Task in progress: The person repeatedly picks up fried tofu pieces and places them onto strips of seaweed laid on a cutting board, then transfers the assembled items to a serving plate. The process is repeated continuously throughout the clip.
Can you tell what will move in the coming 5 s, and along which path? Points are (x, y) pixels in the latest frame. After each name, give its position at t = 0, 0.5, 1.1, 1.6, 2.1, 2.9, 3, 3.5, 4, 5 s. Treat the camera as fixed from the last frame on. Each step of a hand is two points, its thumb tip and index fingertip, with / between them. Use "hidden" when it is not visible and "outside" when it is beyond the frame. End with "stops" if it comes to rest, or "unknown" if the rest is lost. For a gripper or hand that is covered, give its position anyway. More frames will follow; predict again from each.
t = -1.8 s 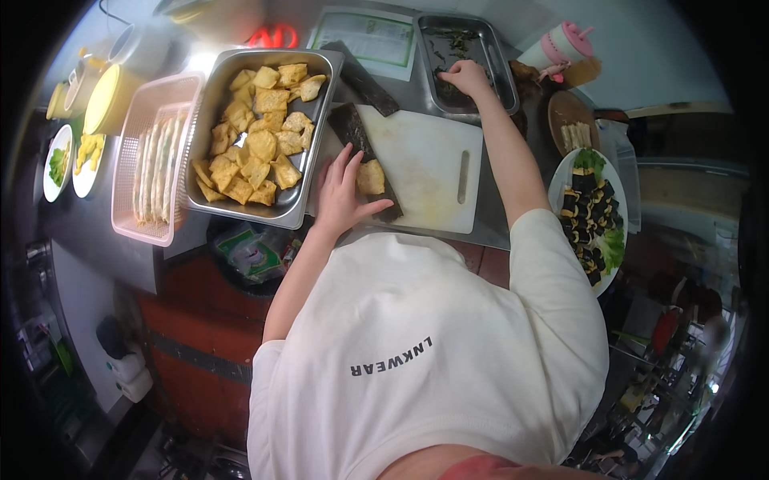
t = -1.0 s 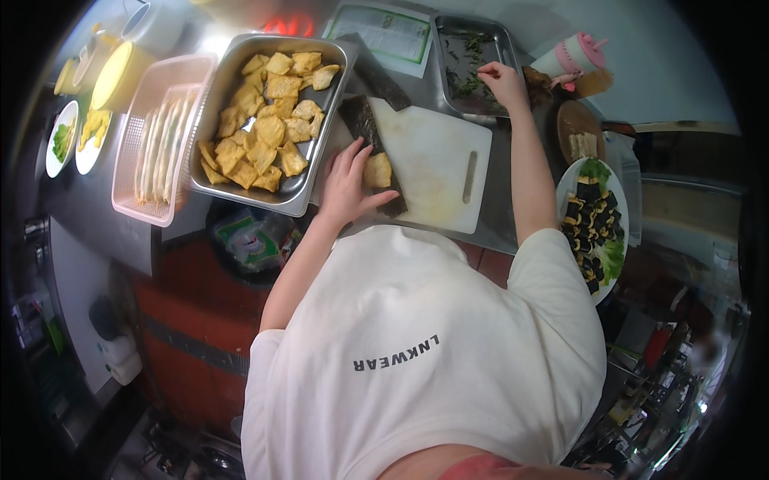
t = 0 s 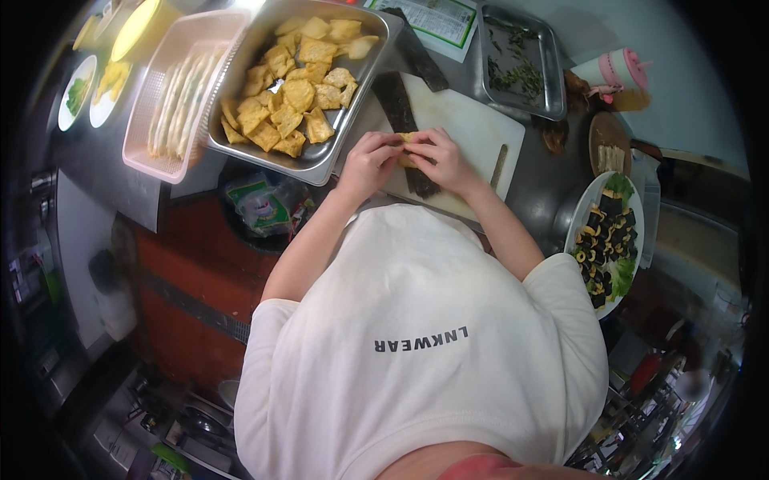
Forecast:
fried tofu piece: (405, 149) (410, 148) (413, 149) (412, 140) (408, 134) (404, 125) hidden hidden hidden hidden
dark seaweed strip: (401, 122) (401, 122) (403, 124) (403, 124) (400, 119) (398, 109) (400, 110) (405, 107) (406, 95) (413, 87)
green herb sprig: (450, 114) (406, 145) (410, 148) hidden hidden hidden hidden hidden hidden hidden
left hand: (396, 155)/(401, 149) (399, 157)/(405, 149) (410, 183)/(407, 151) (406, 151)/(405, 145) (404, 144)/(400, 137) (403, 139)/(401, 126) (403, 144)/(403, 130) (405, 131)/(404, 119) (403, 119)/(407, 107) (399, 95)/(401, 86)
right hand: (414, 156)/(410, 148) (417, 152)/(414, 143) (426, 181)/(422, 173) (420, 163)/(420, 152) (418, 148)/(416, 139) (415, 137)/(406, 124) (415, 138)/(407, 126) (419, 140)/(412, 128) (418, 122)/(412, 110) (430, 105)/(428, 101)

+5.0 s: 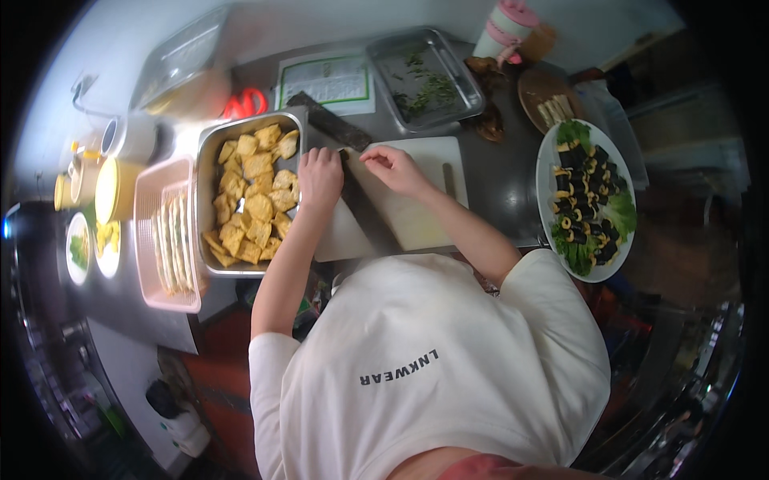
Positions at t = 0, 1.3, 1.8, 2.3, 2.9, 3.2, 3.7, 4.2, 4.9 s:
dark seaweed strip: (344, 156) (597, 217) hidden hidden hidden hidden hidden hidden hidden
fried tofu piece: (257, 164) (257, 164) (257, 164) (257, 164) (262, 143) (374, 204) (373, 213) stops
left hand: (337, 168)/(334, 159) (365, 212)/(356, 189) (365, 214)/(360, 198) (382, 230)/(364, 197) (386, 230)/(361, 196) (390, 236)/(339, 186) (391, 236)/(347, 188) (387, 232)/(351, 191) (383, 228)/(353, 194)
right hand: (364, 164)/(361, 161) (598, 214)/(603, 215) (598, 209)/(601, 215) (338, 158)/(334, 154) (273, 142)/(273, 129) (385, 202)/(390, 197) (434, 97)/(435, 92) (424, 90)/(425, 86) (425, 104)/(435, 99)

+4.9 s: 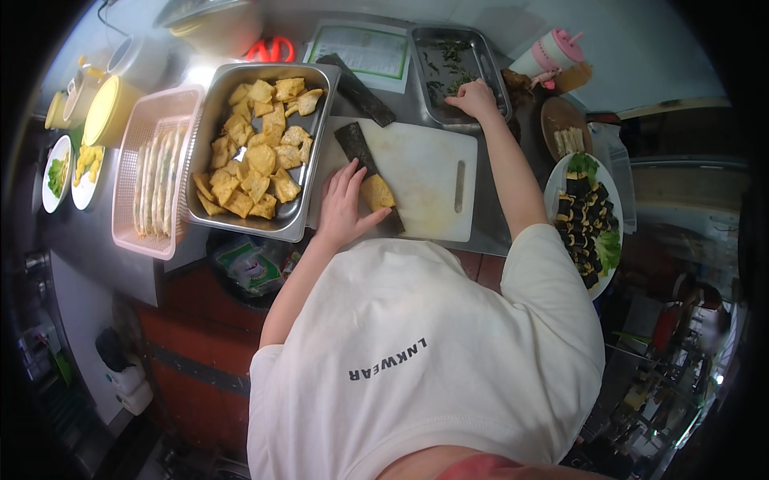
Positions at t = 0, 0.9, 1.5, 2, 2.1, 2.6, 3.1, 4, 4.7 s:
green herb sprig: hidden (441, 96) (454, 90) (421, 130) (413, 139) (372, 193) (380, 190) hidden hidden
right hand: (449, 102)/(460, 99) (442, 94)/(450, 93) (457, 89)/(456, 84) (380, 186)/(370, 174) (378, 194)/(367, 184) (382, 194)/(378, 190) (409, 214)/(400, 204) (391, 206)/(387, 193) (389, 191)/(381, 178)

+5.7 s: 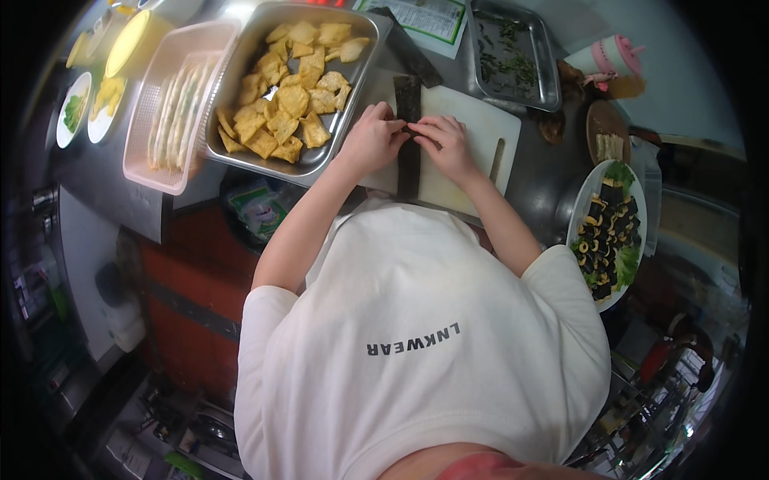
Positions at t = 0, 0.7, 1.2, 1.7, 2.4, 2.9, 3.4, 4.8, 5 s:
dark seaweed strip: (408, 108) (409, 105) (407, 92) (428, 89) (643, 256) hidden hidden hidden hidden
dark seaweed strip: hidden hidden hidden hidden (408, 140) (411, 128) (409, 137) (408, 123) (408, 123)
left hand: (404, 138)/(404, 125) (402, 132)/(407, 117) (401, 119)/(409, 103) (407, 107)/(409, 91) (410, 157)/(415, 140) (411, 161)/(417, 143) (419, 165)/(415, 132) (418, 180)/(404, 111) (421, 178)/(405, 112)
right hand: (417, 142)/(413, 128) (418, 137)/(413, 125) (418, 108)/(411, 97) (444, 105)/(436, 102) (628, 248)/(631, 247) (615, 255)/(616, 263) (456, 76)/(456, 70) (422, 140)/(423, 126) (481, 75)/(487, 67)

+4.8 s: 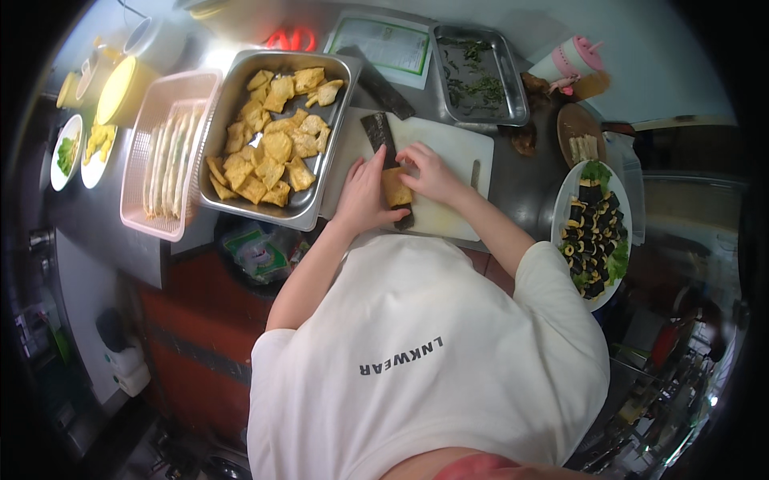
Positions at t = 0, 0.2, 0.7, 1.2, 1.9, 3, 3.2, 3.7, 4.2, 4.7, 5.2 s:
green herb sprig: hidden hidden hidden hidden (470, 94) (390, 180) (388, 186) (390, 185) (392, 184) (397, 183) hidden
left hand: (402, 210)/(381, 147) (405, 209)/(382, 147) (402, 204)/(386, 155) (399, 200)/(387, 158) (396, 198)/(389, 166) (397, 195)/(384, 165) (394, 196)/(390, 175) (385, 193)/(390, 184) stops
right hand: (402, 172)/(402, 158) (452, 102)/(456, 92) (463, 87)/(474, 88) (468, 87)/(469, 83) (467, 96)/(470, 89) (397, 182)/(397, 176) (400, 191)/(398, 183) (399, 189)/(397, 182) (400, 187)/(400, 181) (415, 219)/(408, 208) (403, 193)/(402, 183)

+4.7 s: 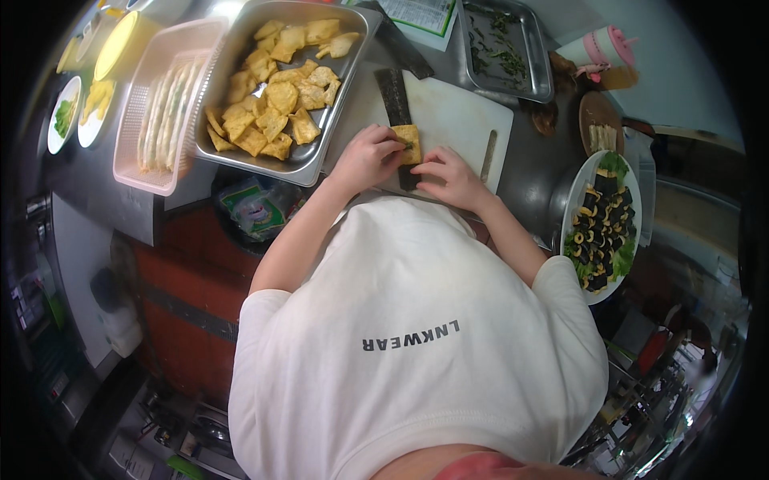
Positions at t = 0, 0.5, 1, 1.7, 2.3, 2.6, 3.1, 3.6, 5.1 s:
fried tofu piece: (406, 144) (404, 134) (405, 132) (404, 125) hidden hidden hidden hidden hidden
dark seaweed strip: (399, 118) (398, 115) (398, 113) (396, 108) (397, 101) (396, 93) (395, 81) (392, 74) (617, 258)
left hand: (397, 158)/(401, 149) (399, 155)/(400, 147) (399, 146)/(397, 139) (397, 139)/(400, 125) (396, 131)/(398, 119) (399, 122)/(400, 108) (394, 107)/(398, 99) (393, 98)/(397, 86) (399, 139)/(402, 121)
right hand: (423, 183)/(417, 171) (413, 155)/(413, 145) (412, 146)/(410, 138) (410, 142)/(407, 126) (411, 131)/(404, 117) (409, 119)/(405, 106) (409, 104)/(403, 90) (406, 85)/(401, 73) (621, 252)/(619, 258)

